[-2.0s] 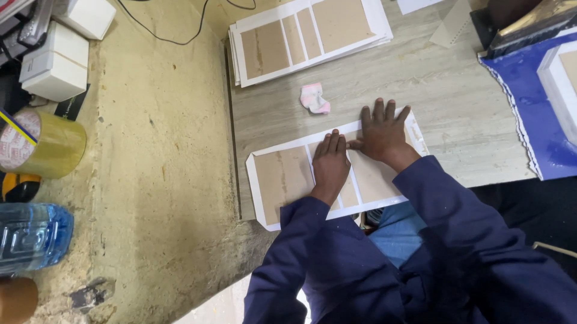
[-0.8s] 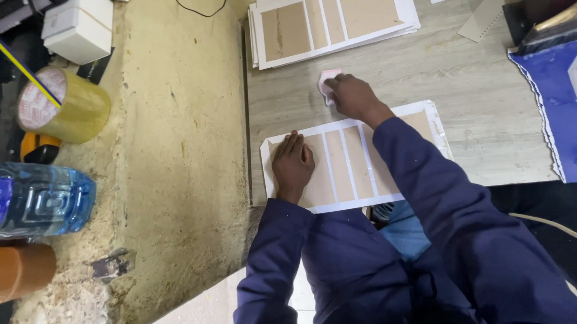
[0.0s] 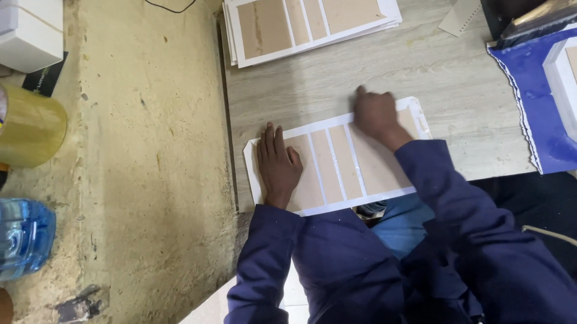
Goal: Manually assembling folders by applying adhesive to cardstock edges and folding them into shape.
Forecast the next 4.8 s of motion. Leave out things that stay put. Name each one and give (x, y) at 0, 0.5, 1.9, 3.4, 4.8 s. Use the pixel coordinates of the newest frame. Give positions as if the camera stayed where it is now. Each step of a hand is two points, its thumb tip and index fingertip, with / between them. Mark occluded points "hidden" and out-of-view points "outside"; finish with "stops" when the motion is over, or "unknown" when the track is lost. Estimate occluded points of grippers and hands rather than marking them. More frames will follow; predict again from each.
white folder cover with brown cardboard panels: (341, 164) (341, 164) (331, 202) (368, 153) (343, 143)
left hand: (290, 147)/(279, 129) (289, 148)/(282, 138) (288, 213)/(275, 205) (270, 159)/(268, 152) (327, 124)/(323, 111)
right hand: (359, 107)/(363, 95) (317, 130)/(321, 125) (355, 203)/(334, 174) (429, 88)/(420, 81) (328, 123)/(336, 115)

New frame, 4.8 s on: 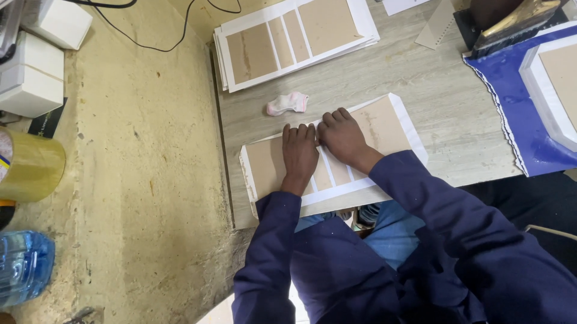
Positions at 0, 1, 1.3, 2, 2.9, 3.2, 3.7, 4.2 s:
small pink and white cloth: (288, 103) (288, 103) (288, 103) (288, 103) (288, 103) (288, 103) (281, 128) (346, 103)
left hand: (316, 139)/(312, 128) (305, 143)/(309, 133) (298, 142)/(291, 132) (281, 146)/(274, 132) (276, 149)/(266, 135) (276, 150)/(270, 139) (272, 150)/(271, 143) (269, 149)/(269, 143)
right hand: (317, 139)/(325, 130) (316, 140)/(316, 132) (315, 139)/(315, 120) (336, 125)/(344, 100) (344, 128)/(367, 106) (349, 124)/(366, 115) (285, 129)/(283, 124) (352, 107)/(356, 103)

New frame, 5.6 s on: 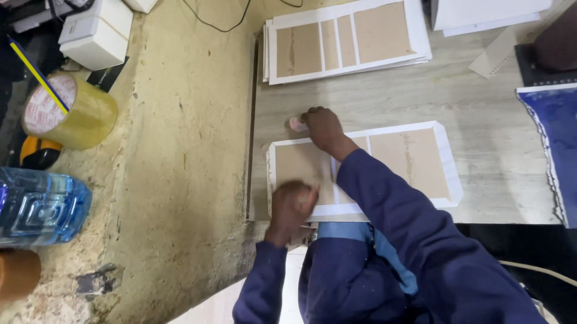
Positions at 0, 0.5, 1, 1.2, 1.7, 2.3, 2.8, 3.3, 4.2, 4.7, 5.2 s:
white folder cover with brown cardboard panels: (363, 172) (358, 228) (340, 222) (340, 226) (339, 223) (348, 225) (349, 223) (357, 228) (362, 219) stops
small pink and white cloth: (299, 123) (331, 84) stops
left hand: (318, 188)/(310, 202) (287, 237)/(273, 226) (297, 151)/(293, 140) (282, 153)/(283, 139) (277, 147)/(279, 142) (288, 152)/(287, 146) (287, 154)/(289, 150) (294, 154)/(299, 154) (313, 151)/(316, 148) (317, 174)/(321, 165) (327, 167)/(332, 153)
right hand: (313, 124)/(304, 122) (354, 201)/(361, 176) (396, 159)/(397, 148) (383, 138)/(377, 136) (365, 134)/(366, 130) (374, 135)/(369, 134) (375, 139)/(377, 145) (381, 139)/(381, 144) (382, 142)/(376, 140) (328, 168)/(334, 158) (331, 166)/(334, 160)

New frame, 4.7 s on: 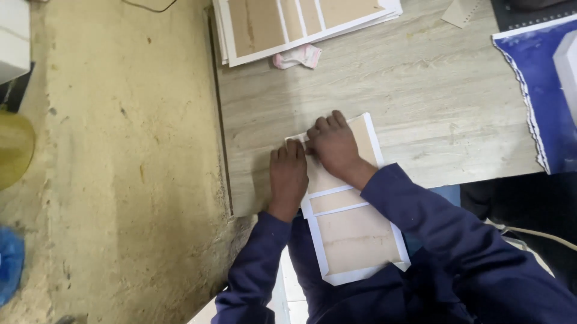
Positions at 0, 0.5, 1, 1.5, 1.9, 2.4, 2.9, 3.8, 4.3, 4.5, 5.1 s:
white folder cover with brown cardboard panels: (344, 198) (346, 197) (346, 198) (347, 200) (347, 200) (350, 200) (368, 203) (348, 194) (350, 196) stops
small pink and white cloth: (298, 58) (298, 58) (298, 58) (291, 54) (319, 110) (384, 61) stops
left hand: (297, 158)/(299, 148) (306, 149)/(309, 134) (302, 148)/(308, 139) (301, 149)/(311, 136) (302, 148)/(307, 141) (275, 147)/(280, 143) (273, 152)/(279, 146) (252, 138)/(273, 123) (282, 137)/(284, 129) (279, 140)/(280, 132) (276, 144)/(277, 134)
right hand: (307, 149)/(312, 137) (310, 147)/(313, 140) (321, 147)/(343, 123) (314, 65)/(302, 58) (336, 129)/(339, 127) (329, 269)/(323, 270) (343, 258)/(343, 267) (365, 127)/(367, 122) (370, 110)/(368, 106) (366, 112)/(367, 109) (364, 111)/(360, 112)

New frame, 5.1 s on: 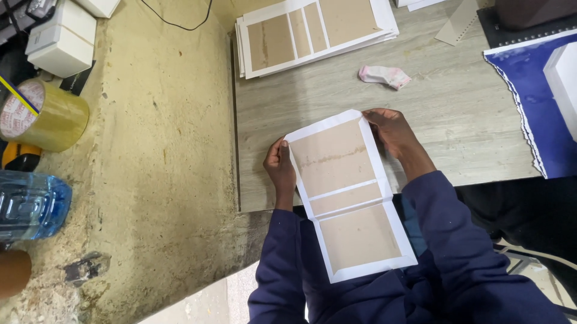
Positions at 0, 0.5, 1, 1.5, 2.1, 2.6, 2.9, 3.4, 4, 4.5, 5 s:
small pink and white cloth: (385, 76) (385, 76) (385, 76) (385, 76) (385, 76) (385, 76) (385, 76) (385, 76) (368, 71) (360, 134) (360, 135)
left hand: (282, 144)/(284, 136) (285, 145)/(287, 140) (290, 137)/(293, 146) (288, 142)/(291, 157) (300, 146)/(302, 143) (299, 148)/(303, 145) (310, 158)/(308, 151) (311, 158)/(315, 153) (318, 161)/(327, 148) (319, 157)/(324, 156) (315, 165)/(322, 165)
right hand: (361, 114)/(359, 116) (366, 117)/(360, 118) (373, 114)/(367, 118) (371, 113)/(370, 120) (370, 134)/(369, 128) (315, 162)/(321, 140) (321, 165)/(319, 152) (328, 160)/(339, 137) (375, 78)/(372, 64) (364, 133)/(366, 133) (367, 136)/(366, 134)

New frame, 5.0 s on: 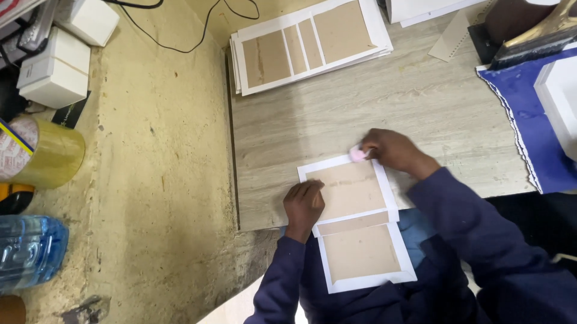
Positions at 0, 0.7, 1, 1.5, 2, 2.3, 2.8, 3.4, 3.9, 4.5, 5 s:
white folder cover with brown cardboard panels: (356, 223) (349, 230) (261, 125) (348, 162) (347, 143) stops
small pink and white cloth: (360, 154) (401, 142) (404, 141) (451, 120) (364, 159) (350, 134) (339, 151) (321, 102) (342, 174) (299, 112) (334, 167)
left hand: (316, 186)/(323, 185) (324, 234)/(313, 215) (298, 215)/(285, 200) (331, 194)/(316, 173) (313, 155)/(287, 143) (323, 156)/(296, 141) (322, 155)/(295, 140) (321, 154)/(294, 140) (316, 155)/(294, 140) (303, 156)/(295, 140) (304, 157)/(296, 141)
right hand: (367, 155)/(366, 152) (408, 148)/(410, 143) (409, 148)/(411, 143) (452, 125)/(455, 130) (375, 167)/(371, 166) (364, 136)/(358, 138) (350, 155)/(347, 157) (326, 105)/(326, 104) (351, 185)/(346, 185) (301, 116)/(305, 115) (344, 172)/(342, 169)

